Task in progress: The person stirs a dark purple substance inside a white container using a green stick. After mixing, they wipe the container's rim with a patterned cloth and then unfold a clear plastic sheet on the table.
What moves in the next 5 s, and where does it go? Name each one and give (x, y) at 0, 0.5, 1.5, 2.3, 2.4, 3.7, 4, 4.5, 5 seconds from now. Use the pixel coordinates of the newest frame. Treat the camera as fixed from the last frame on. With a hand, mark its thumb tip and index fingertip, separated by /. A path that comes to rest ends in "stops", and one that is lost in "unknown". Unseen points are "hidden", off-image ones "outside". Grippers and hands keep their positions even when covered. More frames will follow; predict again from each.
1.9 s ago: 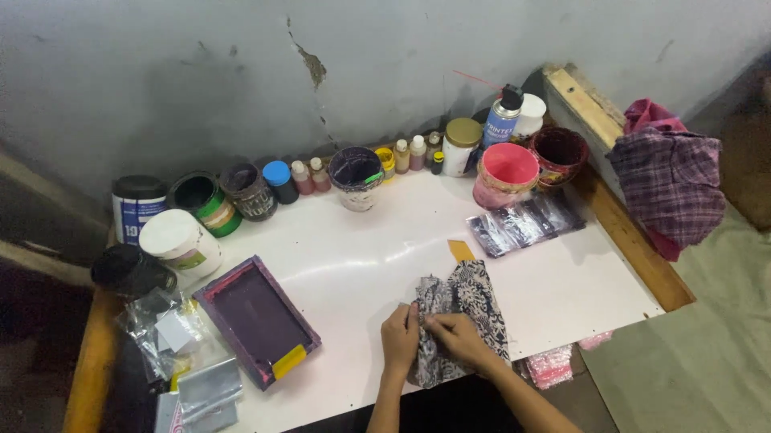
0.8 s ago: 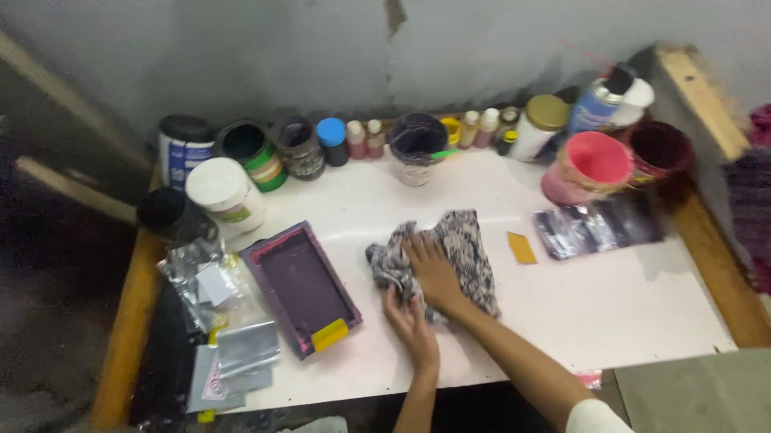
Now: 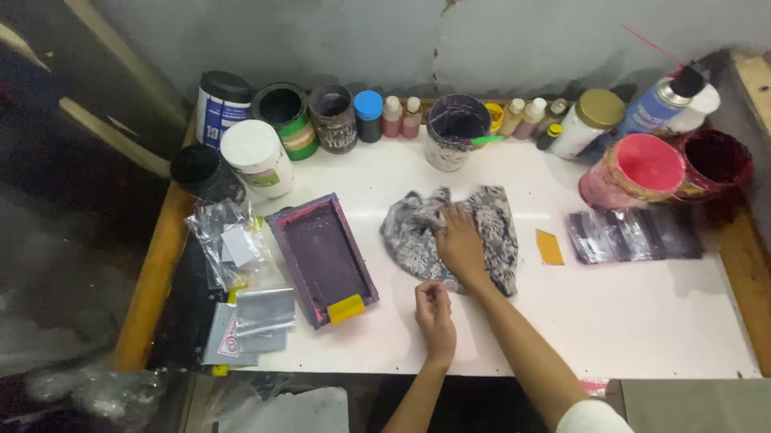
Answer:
black and white patterned cloth: (452, 241) (528, 315) (627, 321) stops
clear folded plastic sheet: (265, 312) (265, 312) (265, 312) (265, 307) (266, 309) (246, 311) (313, 328) (449, 323) (470, 306)
left hand: (438, 288)/(444, 288) (435, 289)/(436, 288) (444, 303)/(449, 311) (273, 318)/(235, 318) (275, 319)/(232, 316) (251, 317)/(223, 325) (332, 327)/(307, 309) (455, 312)/(441, 312) (434, 349)/(427, 332)
right hand: (438, 230)/(440, 207) (512, 324)/(507, 294) (596, 323)/(601, 285) (408, 305)/(402, 294) (408, 305)/(402, 294) (410, 308)/(404, 296) (418, 303)/(413, 288) (451, 339)/(458, 301) (480, 315)/(478, 292)

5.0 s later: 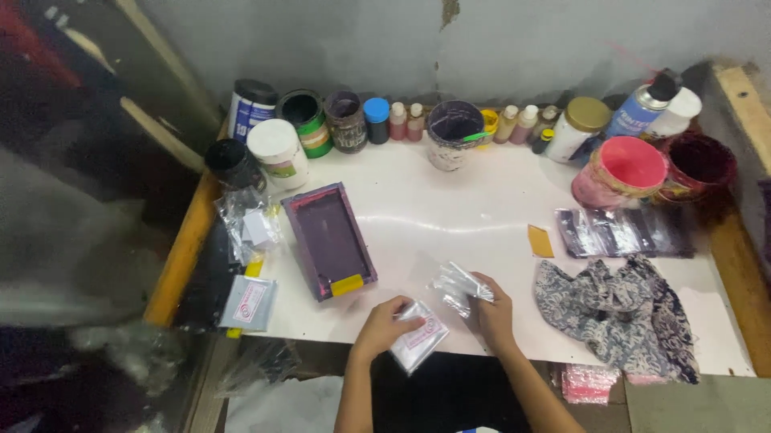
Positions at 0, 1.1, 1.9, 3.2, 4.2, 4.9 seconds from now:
clear folded plastic sheet: (459, 287) (456, 285) (455, 271) (461, 274) (468, 262) (463, 262)
plastic packet with pink label: (417, 337) (263, 295) stops
left hand: (422, 322)/(419, 309) (361, 275)/(351, 267) (433, 253)/(432, 249) (444, 266)/(433, 238) (482, 283)/(476, 265) (515, 278)/(516, 270)
right hand: (468, 297)/(468, 276) (467, 292)/(464, 276) (469, 260)/(475, 245) (492, 263)/(488, 257) (528, 259)/(531, 254) (541, 261)/(524, 257)

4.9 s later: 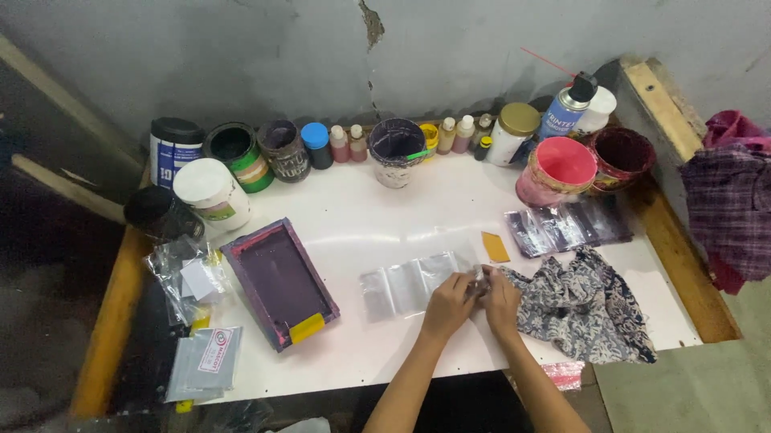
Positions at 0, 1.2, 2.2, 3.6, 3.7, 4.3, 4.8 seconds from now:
left hand: (474, 290)/(474, 282) (457, 279)/(449, 281) (458, 281)/(447, 277) (460, 283)/(450, 284) (458, 284)/(451, 285) (460, 286)/(451, 286) (455, 281)/(449, 281)
right hand: (496, 270)/(479, 267) (486, 275)/(488, 275) (469, 277)/(468, 271) (468, 279)/(468, 267) (472, 281)/(462, 274) (458, 283)/(463, 275) (468, 275)/(471, 276)

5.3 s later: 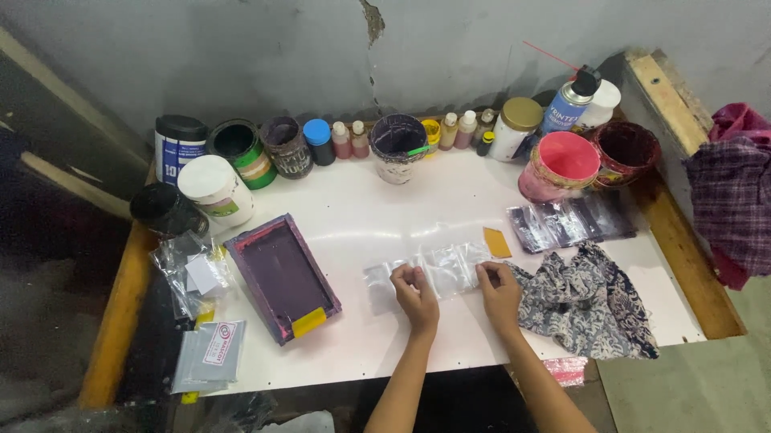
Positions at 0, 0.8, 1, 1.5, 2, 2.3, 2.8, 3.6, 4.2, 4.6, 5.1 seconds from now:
left hand: (414, 269)/(410, 269) (469, 277)/(459, 273) (457, 273)/(453, 272) (452, 271)/(451, 267) (464, 280)/(460, 271) (449, 272)/(442, 266) (449, 270)/(440, 265) (450, 272)/(442, 266) (451, 273)/(443, 266) (463, 281)/(459, 271) (457, 275)/(453, 268)

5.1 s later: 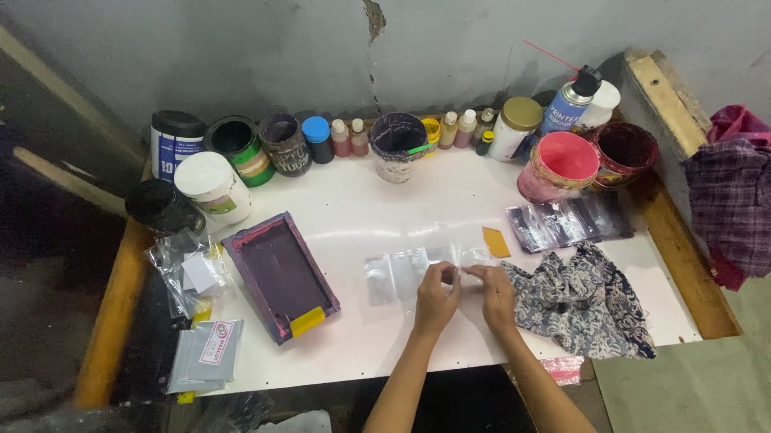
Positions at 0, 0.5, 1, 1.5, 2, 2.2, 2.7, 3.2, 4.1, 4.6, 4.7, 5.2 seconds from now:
left hand: (457, 274)/(453, 267) (447, 271)/(438, 264) (452, 271)/(433, 261) (451, 269)/(431, 260) (451, 270)/(433, 260) (456, 273)/(440, 262) (475, 285)/(465, 272) (449, 271)/(442, 263) (473, 282)/(469, 271) (481, 288)/(462, 264) (474, 284)/(460, 265) (440, 270)/(428, 260)
right hand: (491, 268)/(465, 268) (481, 269)/(488, 268) (484, 268)/(495, 257) (485, 266)/(494, 259) (485, 265)/(491, 265) (482, 264)/(488, 269) (478, 268)/(484, 273) (480, 270)/(488, 274) (491, 268)/(490, 265) (513, 284)/(482, 258) (508, 284)/(477, 258) (477, 271)/(486, 269)

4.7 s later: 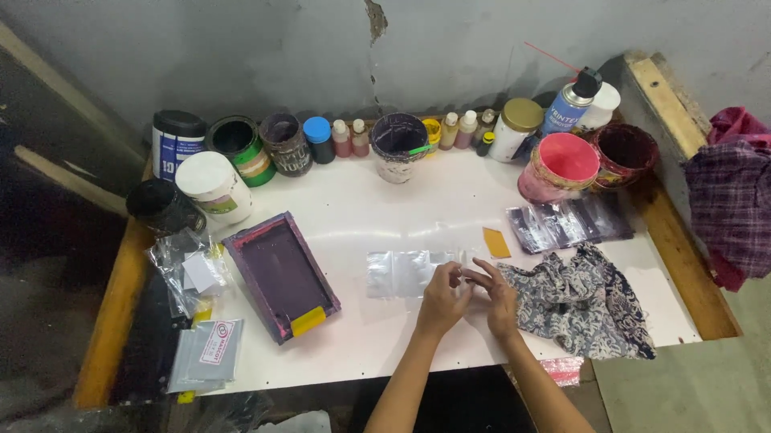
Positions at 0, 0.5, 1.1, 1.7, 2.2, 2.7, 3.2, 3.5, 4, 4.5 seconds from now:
clear folded plastic sheet: (428, 272) (428, 270) (428, 270) (431, 272) (439, 257) (422, 230) (358, 198) (340, 188) (328, 190) (325, 188)
left hand: (473, 285)/(460, 266) (439, 271)/(428, 261) (447, 272)/(438, 261) (491, 297)/(477, 274) (457, 271)/(475, 276) (388, 224)/(358, 232) (320, 198)/(278, 196) (326, 182)/(282, 198) (371, 217)/(359, 199) (368, 207)/(369, 205)
right hand: (507, 285)/(476, 259) (477, 272)/(485, 270) (482, 270)/(491, 257) (487, 261)/(495, 257) (468, 254)/(480, 239) (458, 238)/(467, 228) (394, 203)/(403, 200) (369, 180)/(387, 177) (373, 188)/(385, 181) (373, 177)/(377, 176)

